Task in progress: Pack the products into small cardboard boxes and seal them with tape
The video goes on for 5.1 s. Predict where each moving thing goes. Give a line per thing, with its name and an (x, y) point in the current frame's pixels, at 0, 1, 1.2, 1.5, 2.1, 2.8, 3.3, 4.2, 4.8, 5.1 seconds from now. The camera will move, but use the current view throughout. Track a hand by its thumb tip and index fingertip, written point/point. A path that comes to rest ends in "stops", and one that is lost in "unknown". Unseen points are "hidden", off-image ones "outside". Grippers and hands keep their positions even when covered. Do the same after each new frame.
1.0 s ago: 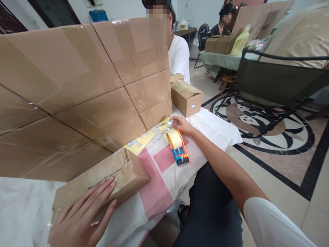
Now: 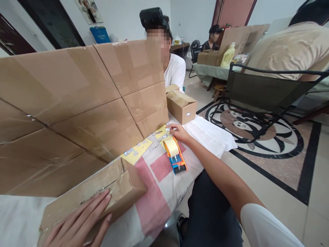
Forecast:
small white label sticker: (168, 129) (138, 178) (135, 191) (134, 189) (134, 190) (128, 205) (127, 207) (126, 207) hidden hidden
left hand: (104, 214)/(108, 193) (99, 224)/(106, 204) (97, 227)/(104, 207) (96, 226)/(103, 207) (105, 228)/(103, 207) (128, 209)/(100, 206) (127, 210)/(94, 210) (125, 208)/(97, 210) stops
right hand: (170, 132)/(165, 129) (142, 173)/(133, 173) (137, 187)/(127, 185) (135, 188)/(128, 185) (132, 193)/(129, 174) (131, 205)/(129, 181) (130, 201)/(129, 180) (127, 200)/(130, 180) (127, 204)/(131, 181) (127, 200)/(132, 181)

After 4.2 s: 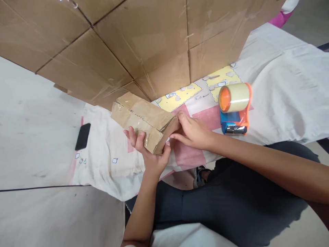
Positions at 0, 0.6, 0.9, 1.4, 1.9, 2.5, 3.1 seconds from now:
small cardboard box: (145, 122) (146, 123) (146, 121) (147, 115) outside (291, 19) (291, 23)
small white label sticker: (168, 141) hidden hidden hidden hidden hidden (303, 34)
right hand: (169, 136)/(173, 121) (168, 139)/(173, 122) (168, 136)/(174, 122) (172, 137)/(180, 114) outside (307, 51)/outside (315, 49)/(301, 59)

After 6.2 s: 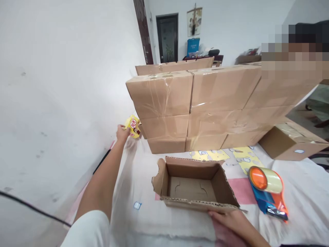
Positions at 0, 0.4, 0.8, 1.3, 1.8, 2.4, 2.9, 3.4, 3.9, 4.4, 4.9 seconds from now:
small cardboard box: (198, 186) (189, 184) (188, 187) (188, 190) (189, 194) (189, 200) (195, 197) (201, 195) (197, 190) (203, 200) (203, 200)
yellow snack box: (134, 125) (113, 123) (197, 186) (192, 184) (190, 188) (191, 189) (200, 187) (200, 187) hidden hidden hidden
orange and blue tape dispenser: (268, 191) (268, 191) (268, 191) (268, 191) (268, 191) (268, 191) (268, 191) (268, 191) (268, 191) (267, 198) (284, 218)

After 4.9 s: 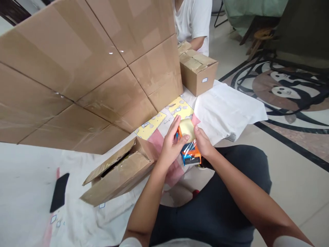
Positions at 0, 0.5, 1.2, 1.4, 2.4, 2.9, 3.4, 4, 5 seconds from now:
small cardboard box: (121, 172) (121, 172) (121, 172) (121, 172) (121, 172) (121, 172) (121, 172) (116, 179) (123, 169)
orange and blue tape dispenser: (189, 142) (190, 131) (191, 132) (194, 126) (190, 137) (183, 131) (183, 134) stops
strip of clear tape: hidden hidden (188, 163) (189, 161) hidden hidden (151, 215) (111, 171) (117, 162)
left hand: (189, 135)/(180, 116) (191, 143)/(194, 148) (192, 163)/(190, 160) (192, 171)/(189, 172) unknown
right hand: (193, 125)/(180, 132) (200, 121)/(196, 134) (211, 112)/(197, 120) (208, 118)/(203, 132) (195, 125)/(191, 133) (182, 124)/(186, 118) (140, 244)/(146, 234) (96, 189)/(107, 182) (128, 148)/(130, 132)

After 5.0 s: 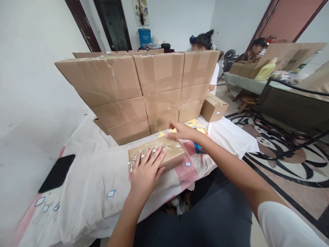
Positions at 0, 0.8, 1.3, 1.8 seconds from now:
small cardboard box: (156, 155) (233, 126) (230, 123) (226, 120)
right hand: (167, 139)/(168, 129) (252, 151)/(271, 130) (232, 134)/(249, 124) (227, 139)/(244, 130)

